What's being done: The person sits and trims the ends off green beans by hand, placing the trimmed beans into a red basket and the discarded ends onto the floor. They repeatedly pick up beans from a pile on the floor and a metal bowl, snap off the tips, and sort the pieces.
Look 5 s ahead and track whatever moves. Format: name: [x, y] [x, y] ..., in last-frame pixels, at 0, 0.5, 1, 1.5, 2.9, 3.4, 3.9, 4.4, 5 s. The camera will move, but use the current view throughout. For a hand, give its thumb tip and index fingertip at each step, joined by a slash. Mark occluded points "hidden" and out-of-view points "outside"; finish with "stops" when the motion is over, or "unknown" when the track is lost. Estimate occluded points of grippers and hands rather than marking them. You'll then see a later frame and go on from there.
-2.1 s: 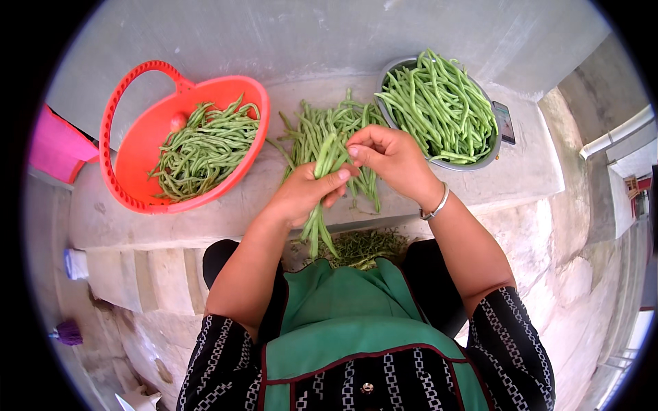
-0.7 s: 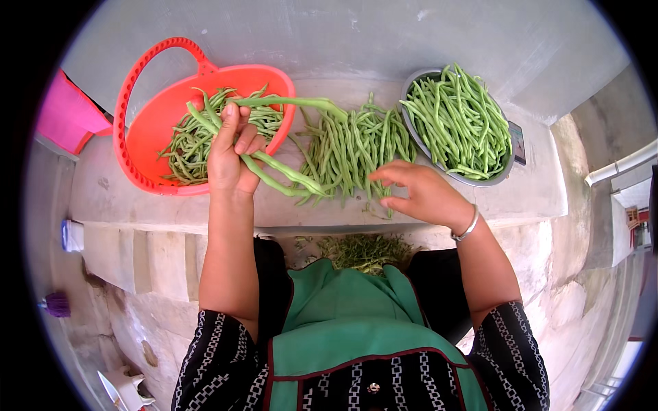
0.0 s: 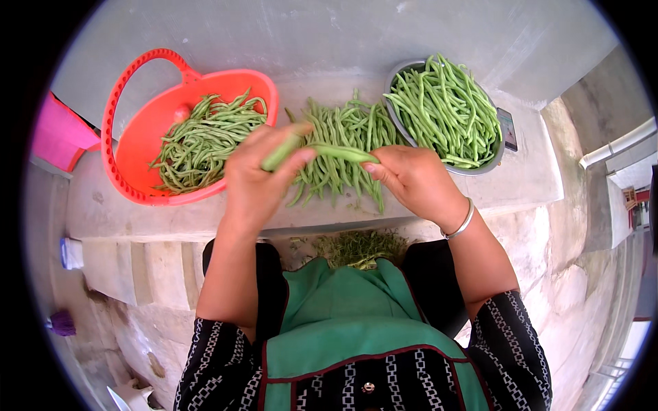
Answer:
green bean: [337, 152] [346, 186] [350, 140] hidden hidden hidden hidden hidden hidden
long green bean: [280, 154] [294, 139] [296, 137] [331, 169] [290, 107] [305, 108] [311, 84] [308, 71] [325, 77]
green bean: [273, 160] [288, 147] [291, 142] [315, 206] [231, 153] [234, 153] [219, 122] [323, 98] [332, 107]
left hand: [304, 146]/[295, 126] [320, 147]/[317, 144] [318, 134]/[322, 136] [349, 163]/[359, 181] [203, 104]/[209, 101] [216, 103]/[221, 102] [217, 66]/[223, 57] [352, 95]/[351, 91] [362, 104]/[359, 99]
right hand: [367, 168]/[386, 171] [365, 181]/[366, 173] [362, 163]/[357, 167] [368, 157]/[360, 141] [369, 154]/[355, 156] [389, 139]/[379, 151] [404, 129]/[391, 112] [384, 114]/[365, 109] [387, 115]/[370, 122]

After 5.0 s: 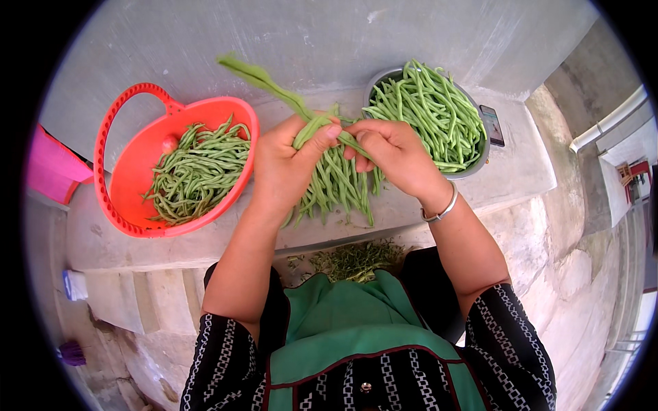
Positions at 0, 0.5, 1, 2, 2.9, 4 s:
long green bean: [296, 105] [280, 107] [284, 110] [280, 113] [354, 113] hidden
green bean: [306, 134] [275, 122] [274, 121] [266, 126] [331, 140] [334, 152]
left hand: [334, 127]/[332, 122] [306, 116]/[310, 112] [305, 119]/[309, 116] [297, 121]/[304, 120] [349, 150]/[336, 151] [338, 161]/[337, 153]
right hand: [361, 134]/[346, 143] [381, 111]/[360, 116] [375, 114]/[365, 101] [356, 155]/[356, 168] [347, 194]/[354, 191] [354, 155]/[358, 147]

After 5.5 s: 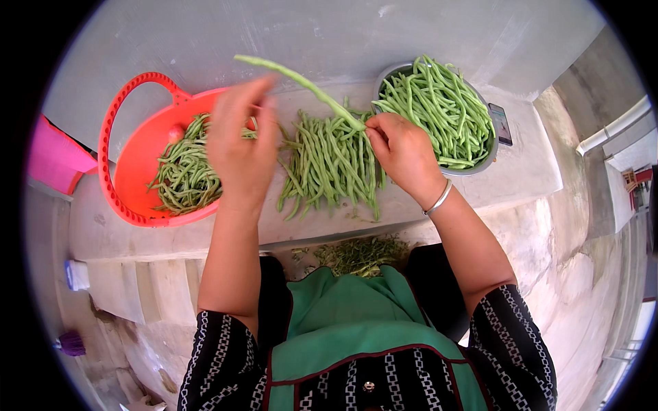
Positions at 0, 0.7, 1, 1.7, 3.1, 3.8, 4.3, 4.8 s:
green bean: [306, 84] [283, 95] [323, 132] hidden hidden hidden hidden hidden
curved green bean: hidden hidden hidden hidden [336, 131] [321, 165] [343, 168] [302, 160]
long green bean: hidden hidden hidden hidden [270, 142] [316, 160] [323, 167] [258, 133]
green bean: hidden hidden hidden hidden [255, 124] [312, 140] [316, 151] [246, 131]
left hand: [279, 107]/[268, 83] [296, 105]/[285, 89] [318, 110]/[317, 102] [196, 145]/[197, 139] [277, 115]/[289, 120] [344, 151]/[347, 146] [345, 170]/[352, 167] [277, 114]/[278, 109]
right hand: [368, 134]/[372, 130] [351, 174]/[350, 163] [348, 166]/[346, 148] [233, 144]/[235, 137] [325, 133]/[316, 129] [375, 133]/[370, 118] [365, 151]/[363, 147] [360, 174]/[355, 155]

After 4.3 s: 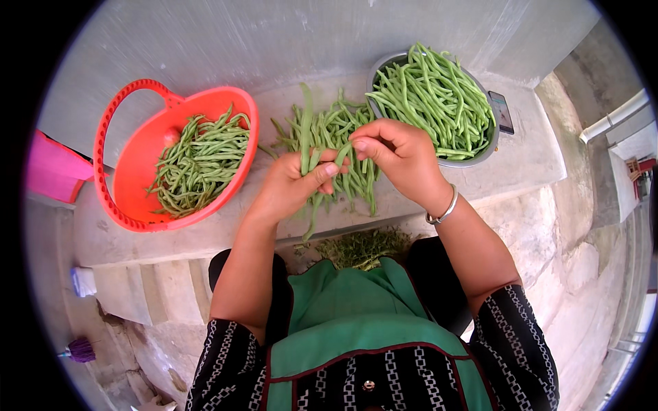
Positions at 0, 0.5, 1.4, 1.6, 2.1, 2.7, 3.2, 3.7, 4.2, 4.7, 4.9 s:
curved green bean: [334, 164] [293, 158] [339, 146] hidden hidden hidden hidden hidden hidden hidden hidden
long green bean: [314, 164] [246, 134] [318, 138] [322, 144] [296, 166] [307, 157] [339, 164] [349, 183] [267, 133] [268, 133] [265, 129]
green bean: [305, 149] [234, 133] [316, 149] [308, 140] [284, 146] [298, 158] [312, 154] [316, 152] [205, 158] [205, 158] [247, 143]
left hand: [336, 167]/[344, 163] [264, 114]/[265, 108] [342, 158]/[333, 140] [341, 155]/[339, 147] [302, 132]/[309, 133] [322, 157]/[331, 154] [329, 172]/[333, 167] [338, 171]/[346, 171] [195, 130]/[209, 120] [202, 127]/[214, 117] [265, 129]/[279, 124]
right hand: [355, 147]/[353, 143] [353, 170]/[347, 150] [351, 146]/[350, 143] [345, 149]/[347, 144] [353, 186]/[353, 182] [357, 165]/[351, 147] [361, 164]/[365, 160] [354, 144]/[354, 142] [360, 144]/[353, 154] [349, 161]/[348, 172] [342, 170]/[348, 178]

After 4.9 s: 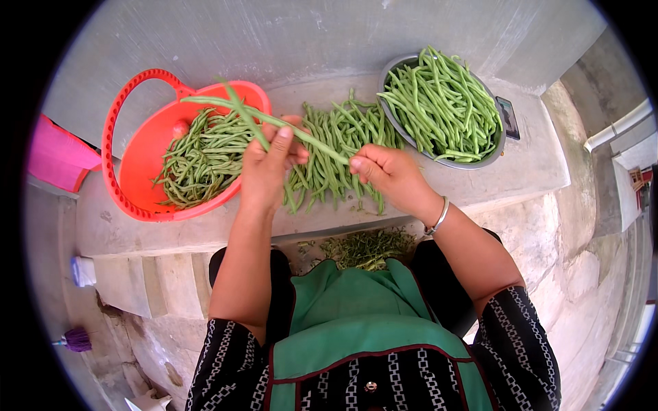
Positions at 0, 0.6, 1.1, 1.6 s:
long green bean: [278, 122] [344, 135] hidden hidden
green bean: [259, 136] [318, 148] [331, 137] [338, 158]
left hand: [279, 122]/[292, 118] [338, 155]/[342, 163] [344, 147]/[343, 154] [332, 171]/[329, 161]
right hand: [352, 167]/[358, 174] [352, 224]/[362, 216] [370, 205]/[365, 196] [381, 147]/[376, 136]

